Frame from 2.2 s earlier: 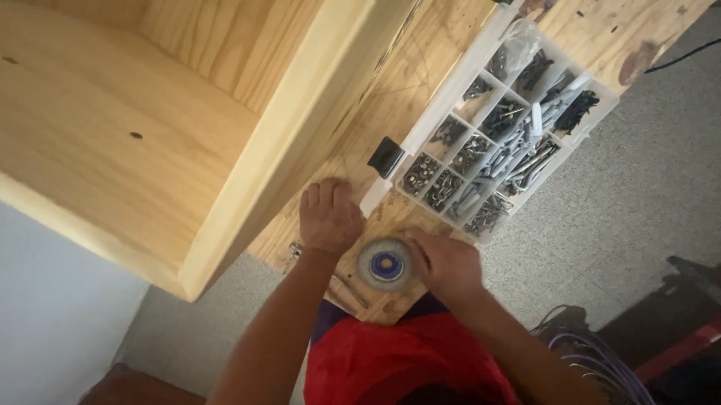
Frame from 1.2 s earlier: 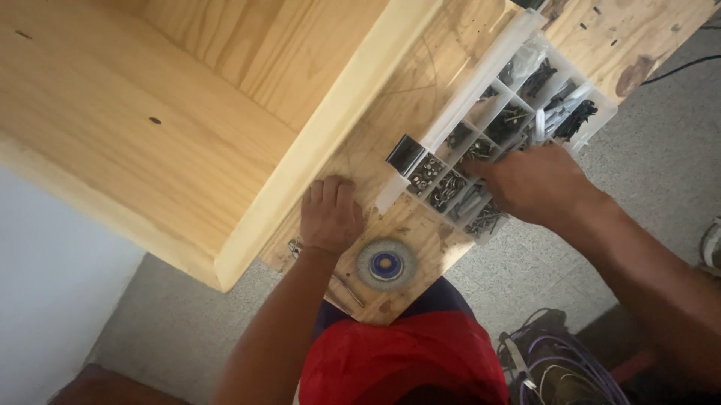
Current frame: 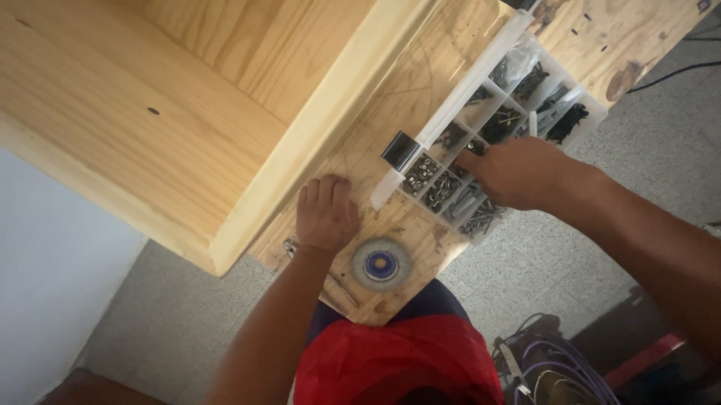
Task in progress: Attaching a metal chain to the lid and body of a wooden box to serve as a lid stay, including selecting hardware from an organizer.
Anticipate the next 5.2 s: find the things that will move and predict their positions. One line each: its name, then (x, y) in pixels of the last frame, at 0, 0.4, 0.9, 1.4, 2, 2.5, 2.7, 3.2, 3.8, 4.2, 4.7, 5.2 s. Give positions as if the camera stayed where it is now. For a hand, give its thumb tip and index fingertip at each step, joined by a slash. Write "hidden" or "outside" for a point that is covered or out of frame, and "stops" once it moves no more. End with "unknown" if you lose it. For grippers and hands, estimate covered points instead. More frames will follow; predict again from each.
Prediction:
right hand: (490, 183)/(474, 167) (494, 176)/(479, 167) (400, 243)/(392, 228) (450, 222)/(447, 201) (488, 198)/(465, 172) (487, 194)/(467, 184) (484, 196)/(467, 186) (476, 192)/(468, 182) (477, 191)/(466, 171) (474, 182)/(468, 177) (476, 222)/(460, 219) (404, 230)/(408, 224)

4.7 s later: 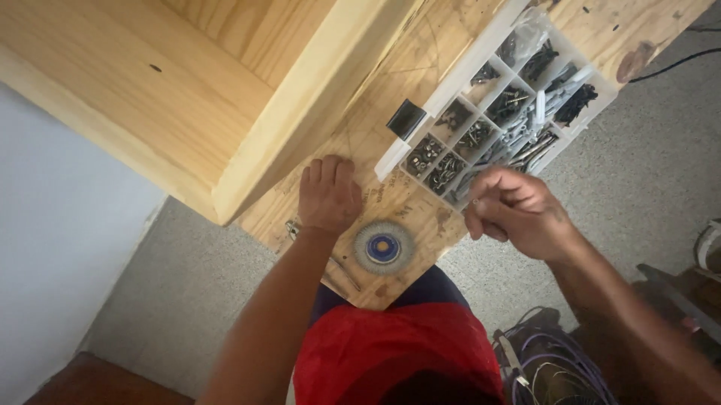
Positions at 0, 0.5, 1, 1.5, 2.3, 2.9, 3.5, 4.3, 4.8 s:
small metal screw: (473, 202) hidden hidden hidden (421, 272) outside outside outside outside
left hand: (348, 177)/(349, 171) (345, 178)/(348, 171) (345, 176)/(346, 171) (346, 177)/(346, 172) (347, 182)/(348, 176) (248, 349)/(252, 316) outside outside outside
right hand: (480, 202)/(464, 199) (407, 214)/(411, 208) (408, 222)/(409, 214) (409, 214)/(412, 204) (428, 262)/(432, 261) outside outside outside outside

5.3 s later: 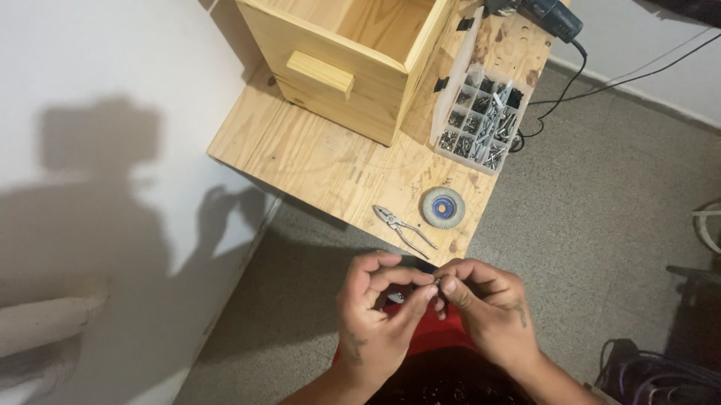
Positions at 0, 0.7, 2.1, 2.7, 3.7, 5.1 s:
thin metal chain: (398, 297) (397, 286) hidden hidden (234, 45) (193, 16)
small metal screw: (437, 281) (431, 265) (434, 226) (313, 185) (233, 37) outside
left hand: (435, 291)/(403, 262) (425, 271)/(406, 271) (453, 230)/(458, 224) (300, 183)/(301, 191) (222, 45)/(227, 30) outside
right hand: (444, 285)/(432, 286) (440, 261)/(423, 278) (430, 231)/(425, 227) (326, 201)/(325, 189) (243, 61)/(239, 49) outside

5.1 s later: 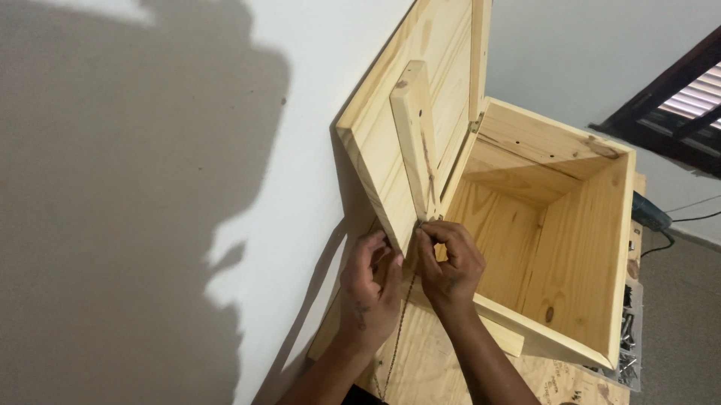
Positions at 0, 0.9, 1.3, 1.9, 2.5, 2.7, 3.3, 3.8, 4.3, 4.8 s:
thin metal chain: (401, 321) (405, 319) (416, 313) (420, 312) (430, 315) (441, 319) (450, 318) (431, 309) (414, 318) (417, 317)
small metal screw: (418, 225) (420, 226) (425, 225) (422, 224) (427, 224) (436, 226) (431, 224) (425, 218) (413, 220) (415, 222)
left hand: (399, 259)/(391, 233) (397, 257)/(396, 237) (398, 259)/(390, 238) (396, 260)/(392, 240) (398, 254)/(376, 229) (398, 248)/(360, 219) (389, 239)/(367, 223) (411, 227)/(393, 226) (408, 233)/(392, 226) (408, 231)/(391, 232)
right hand: (419, 230)/(421, 230) (421, 229)/(424, 231) (429, 232)/(427, 230) (422, 231)/(423, 233) (429, 234)/(428, 234) (442, 232)/(436, 233) (439, 229)/(432, 230) (425, 223)/(420, 225) (418, 227)/(415, 227) (416, 222)/(410, 224)

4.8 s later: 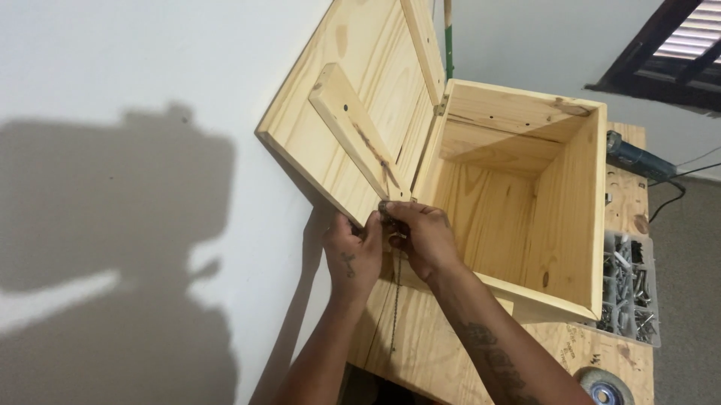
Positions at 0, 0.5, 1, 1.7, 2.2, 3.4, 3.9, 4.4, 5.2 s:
thin metal chain: (397, 292) (403, 294) (414, 295) (415, 294) (412, 287) (401, 223) (421, 237) (405, 232) (408, 233)
left hand: (376, 215)/(364, 219) (383, 213)/(360, 212) (382, 226)/(385, 205) (380, 215)/(385, 202) (383, 214)/(392, 202) (385, 209)/(391, 202) (380, 211)/(387, 207) (380, 211)/(389, 208) (383, 210)/(393, 205)
right hand: (383, 206)/(380, 209) (383, 208)/(382, 210) (387, 207)/(390, 217) (389, 213)/(386, 214) (389, 214)/(391, 216) (403, 244)/(406, 231) (441, 264)/(436, 252) (435, 266)/(425, 260) (432, 266)/(425, 259)

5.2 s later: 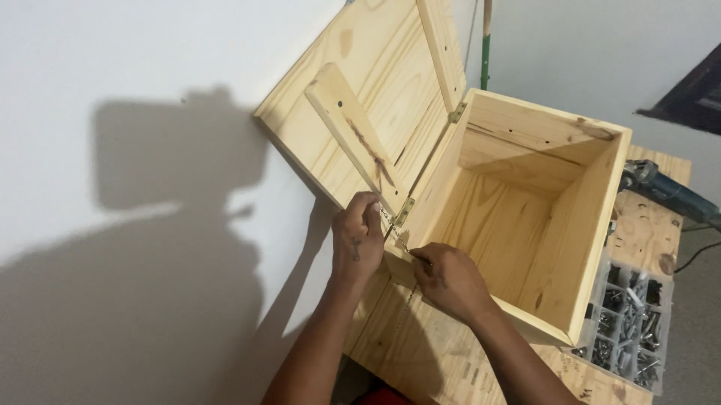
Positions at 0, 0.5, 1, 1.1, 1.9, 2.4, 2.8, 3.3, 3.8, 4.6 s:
thin metal chain: (394, 231) (392, 232) (393, 233) (393, 233) (390, 230) (372, 302) (369, 296) (380, 305) (374, 330) hidden
small metal screw: hidden hidden hidden hidden hidden hidden hidden (379, 248) (375, 297) hidden
left hand: (371, 205)/(382, 202) (372, 207)/(380, 201) (374, 206)/(381, 200) (374, 205)/(382, 199) (373, 208)/(382, 203) (372, 204)/(384, 203) (368, 205)/(382, 208) (371, 253)/(379, 246) (364, 304)/(373, 299) (399, 339)/(409, 326)
right hand: (414, 265)/(411, 258) (406, 271)/(409, 256) (406, 270)/(409, 256) (405, 267)/(408, 256) (399, 267)/(403, 252) (384, 216)/(380, 203) (383, 212)/(378, 212) (377, 253)/(374, 256) (371, 305)/(372, 306) (404, 331)/(400, 333)

